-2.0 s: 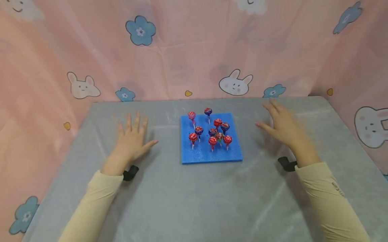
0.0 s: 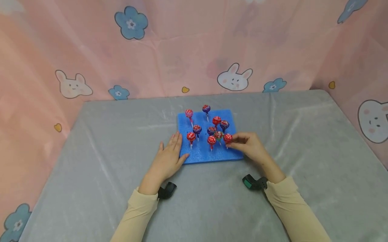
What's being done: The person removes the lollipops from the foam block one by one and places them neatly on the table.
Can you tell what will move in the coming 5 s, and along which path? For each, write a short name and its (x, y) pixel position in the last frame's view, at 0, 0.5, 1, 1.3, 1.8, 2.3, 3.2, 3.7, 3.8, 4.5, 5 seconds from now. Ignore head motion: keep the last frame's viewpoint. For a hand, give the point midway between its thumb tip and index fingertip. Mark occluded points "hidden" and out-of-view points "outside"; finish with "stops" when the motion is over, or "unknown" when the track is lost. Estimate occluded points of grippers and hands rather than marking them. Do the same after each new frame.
red lollipop: (227, 140) (228, 139) (231, 135) (236, 132) (250, 126) (246, 127) stops
right hand: (233, 143) (233, 143) (235, 140) (239, 136) (253, 132) (251, 131) (251, 133) (252, 133) (253, 133) (254, 133) (250, 132)

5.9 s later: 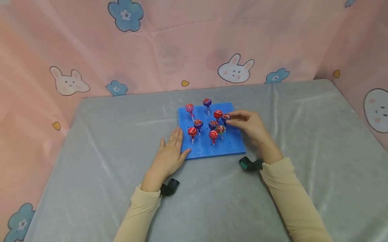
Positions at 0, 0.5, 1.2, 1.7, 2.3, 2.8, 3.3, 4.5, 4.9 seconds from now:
purple lollipop: (226, 120) (225, 120) (227, 120) (228, 118) (240, 112) (251, 108) (258, 109) (257, 120) (256, 121)
right hand: (232, 119) (231, 119) (231, 120) (233, 117) (247, 110) (257, 107) (263, 106) (262, 116) (261, 118)

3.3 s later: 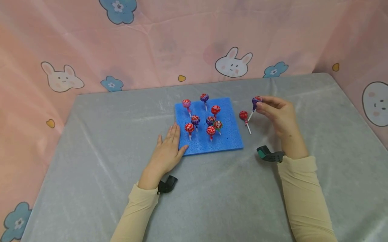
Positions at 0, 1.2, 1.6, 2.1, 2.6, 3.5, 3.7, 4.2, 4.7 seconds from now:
purple lollipop: (256, 104) (256, 115) (255, 117) (254, 118) stops
right hand: (261, 101) (260, 111) (259, 113) (258, 114) (258, 115) stops

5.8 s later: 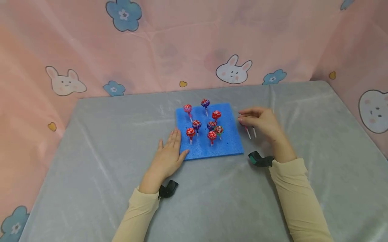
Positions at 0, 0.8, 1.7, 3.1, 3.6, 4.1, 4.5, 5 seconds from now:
red lollipop: (216, 116) (216, 116) (217, 117) (228, 111) (236, 113) (250, 112) (258, 111) (265, 115)
right hand: (244, 116) (223, 115) (222, 115) (233, 109) (242, 110) (256, 111) (265, 109) (270, 112)

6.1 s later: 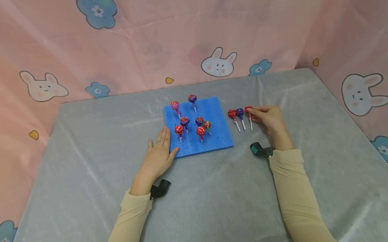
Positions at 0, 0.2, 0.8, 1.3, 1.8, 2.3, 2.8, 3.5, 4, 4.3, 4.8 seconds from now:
right hand: (253, 110) (253, 111) (253, 110) (254, 111) (254, 112) (255, 112) (255, 113) (258, 107) (242, 104) (230, 102) (214, 98)

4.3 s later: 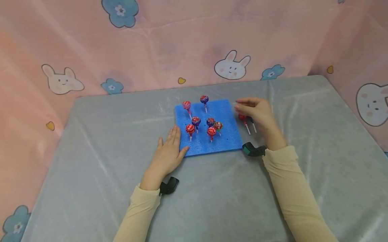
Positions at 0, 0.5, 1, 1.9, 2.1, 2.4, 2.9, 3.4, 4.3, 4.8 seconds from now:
purple lollipop: (204, 101) (204, 101) (204, 101) (205, 100) (205, 99) (207, 98) (216, 94) (229, 97) (261, 96) (271, 99)
right hand: (241, 104) (225, 99) (215, 98) (211, 98) (210, 97) (212, 95) (222, 90) (235, 94) (268, 94) (277, 97)

